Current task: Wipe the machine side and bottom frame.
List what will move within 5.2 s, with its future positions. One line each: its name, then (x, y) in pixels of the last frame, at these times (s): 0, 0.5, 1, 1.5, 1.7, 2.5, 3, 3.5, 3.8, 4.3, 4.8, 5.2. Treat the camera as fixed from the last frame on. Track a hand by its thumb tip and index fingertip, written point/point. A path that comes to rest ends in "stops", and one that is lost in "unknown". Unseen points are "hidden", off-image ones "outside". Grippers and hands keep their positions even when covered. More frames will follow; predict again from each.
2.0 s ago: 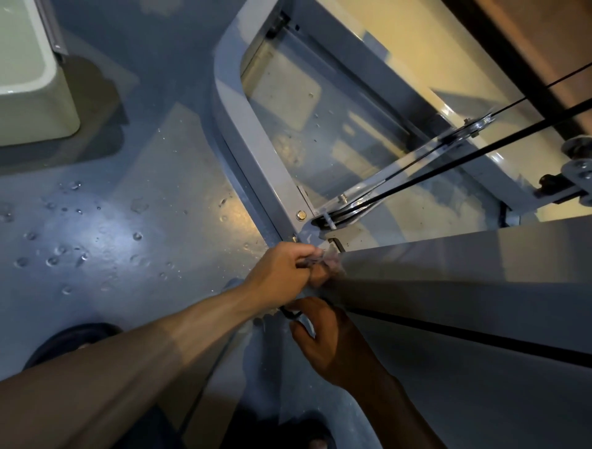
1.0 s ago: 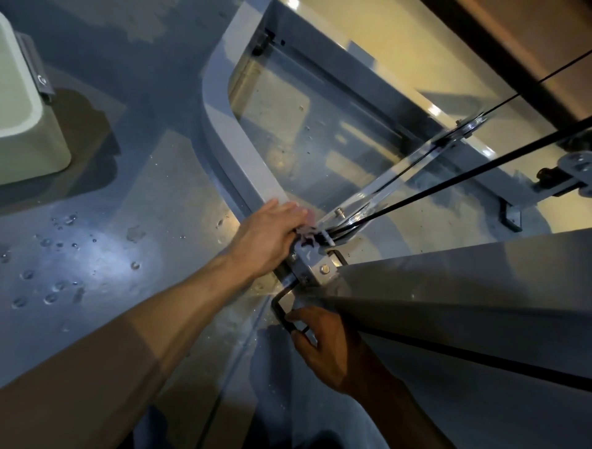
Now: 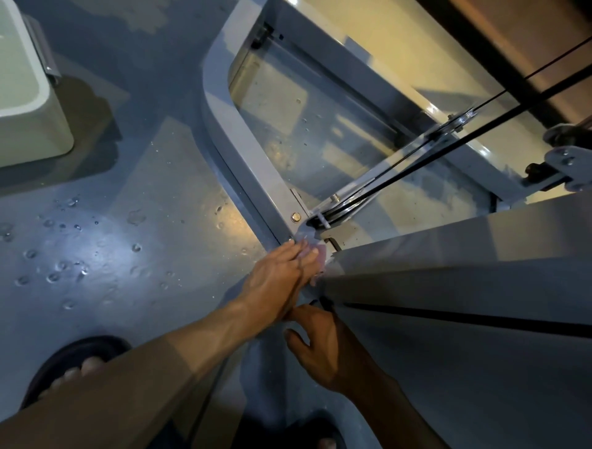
small purple cleaning cloth: (314, 252) (312, 253) (331, 250) (335, 255) (329, 247) (294, 269) (401, 238) (363, 244) (513, 221) outside hidden hidden
left hand: (293, 292)/(318, 258) (316, 263)/(322, 250) (332, 254)/(337, 251) (326, 255)/(334, 251) (326, 245)/(332, 238) (291, 271)/(289, 283) (403, 249)/(407, 239) (361, 245)/(365, 243) (493, 220)/(515, 190) outside unknown
right hand: (287, 327)/(277, 314) (293, 328)/(284, 310) (296, 323)/(289, 305) (300, 323)/(292, 306) (300, 321)/(293, 304) (300, 331)/(293, 313) (319, 315)/(312, 299) (314, 315)/(308, 297) (324, 311)/(315, 296) (401, 328)/(376, 297) unknown

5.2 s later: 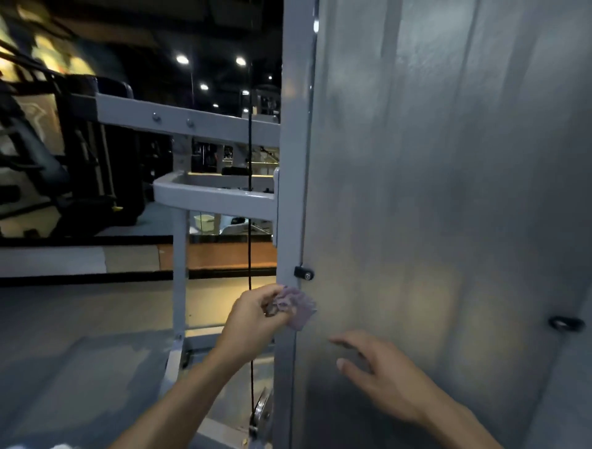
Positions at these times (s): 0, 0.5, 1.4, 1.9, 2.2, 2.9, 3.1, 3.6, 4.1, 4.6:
small purple cleaning cloth: (292, 306) (472, 409) outside outside outside outside outside outside outside outside
left hand: (291, 310)/(298, 307) (467, 410)/(480, 378) outside outside outside outside outside outside outside outside
right hand: (336, 359)/(325, 334) outside/(469, 420) outside outside outside outside outside outside outside outside

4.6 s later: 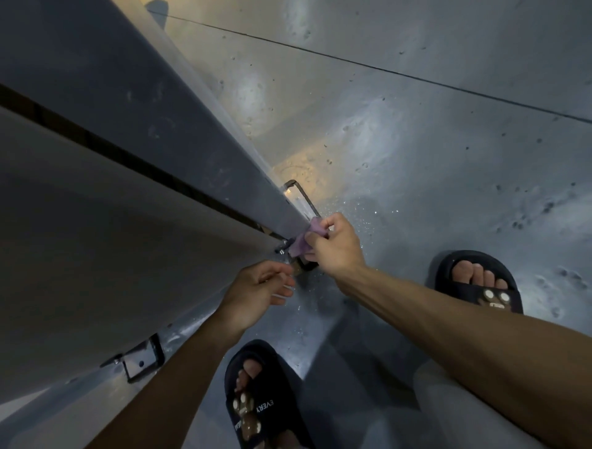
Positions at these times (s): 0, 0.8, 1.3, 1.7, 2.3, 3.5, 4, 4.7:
small purple cleaning cloth: (307, 240) (306, 240) (288, 261) (297, 270) (294, 257) (270, 275) (267, 271) (300, 255)
left hand: (280, 277)/(292, 274) (278, 279)/(289, 276) (276, 278)/(285, 277) (267, 286)/(279, 279) (264, 286)/(278, 280) (262, 297)/(274, 288) (263, 291)/(274, 283) (260, 289)/(276, 280)
right hand: (307, 239)/(315, 232) (309, 231)/(315, 231) (286, 239)/(289, 252) (291, 251)/(291, 261) (297, 239)/(291, 252) (279, 256)/(277, 270) (275, 250)/(274, 264) (302, 237)/(299, 248)

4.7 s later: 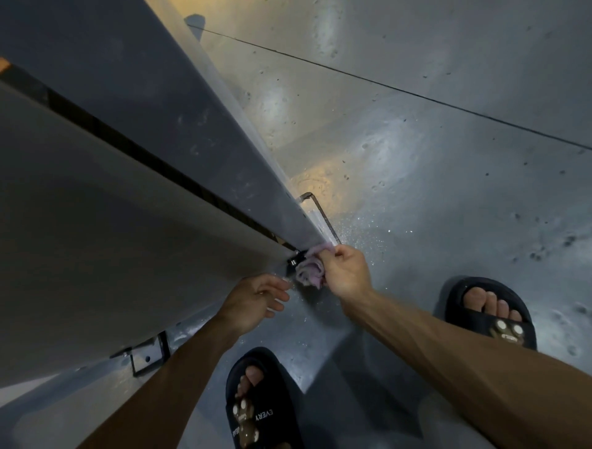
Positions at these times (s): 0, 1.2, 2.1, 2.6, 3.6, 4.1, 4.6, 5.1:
small purple cleaning cloth: (312, 268) (336, 275) (332, 254) (334, 283) (343, 243) (348, 233) (330, 233) (324, 173)
left hand: (270, 298)/(286, 291) (288, 297)/(303, 287) (286, 296)/(301, 290) (287, 296)/(301, 293) (291, 295)/(308, 292) (295, 292)/(312, 288) (303, 289)/(323, 279) (313, 282)/(330, 258)
right hand: (314, 250)/(311, 261) (341, 270)/(339, 272) (332, 244)/(330, 256) (332, 279)/(339, 290) (341, 246)/(346, 251) (346, 233)/(352, 237) (328, 235)/(337, 229) (318, 172)/(325, 177)

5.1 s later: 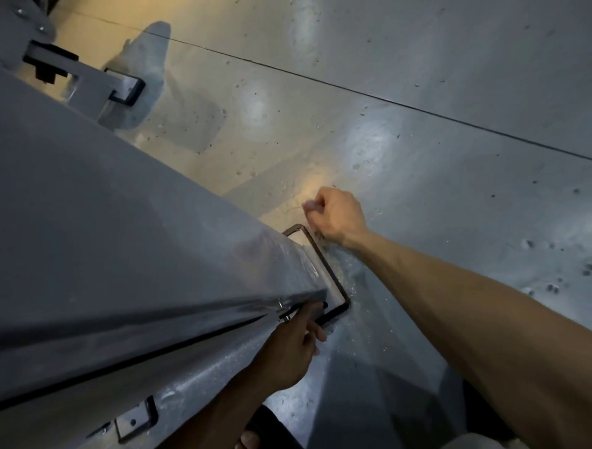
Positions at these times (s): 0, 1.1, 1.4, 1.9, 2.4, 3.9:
small purple cleaning cloth: (313, 207) (307, 236) (312, 247) (325, 223) (343, 195) (303, 248)
left hand: (310, 335)/(327, 306) (305, 337)/(325, 315) (303, 339)/(323, 319) (302, 338)/(321, 317) (299, 339)/(320, 319) (304, 355)/(330, 341)
right hand: (306, 206)/(314, 212) (304, 235)/(308, 241) (315, 248)/(305, 248) (332, 216)/(327, 219) (352, 177)/(343, 181) (303, 238)/(295, 242)

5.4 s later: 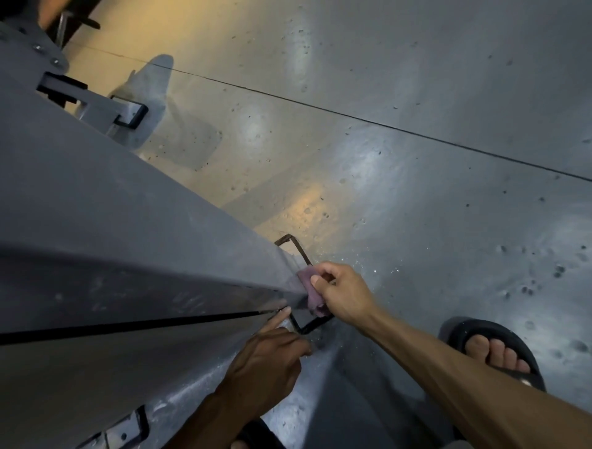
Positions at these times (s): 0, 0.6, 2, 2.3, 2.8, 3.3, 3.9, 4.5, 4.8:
small purple cleaning cloth: (313, 288) (300, 286) (291, 290) (296, 291) (265, 280) (303, 275) (294, 265) (270, 246) (262, 242)
left hand: (288, 351)/(305, 358) (292, 355)/(309, 358) (295, 359)/(311, 362) (298, 351)/(313, 351) (299, 360)/(309, 354) (292, 352)/(313, 354) stops
right hand: (314, 276)/(305, 278) (304, 267)/(296, 274) (296, 269)/(288, 276) (300, 268)/(296, 279) (269, 257)/(263, 270) (308, 266)/(308, 275) (298, 254)/(301, 266) (278, 232)/(279, 249) (269, 225)/(268, 243)

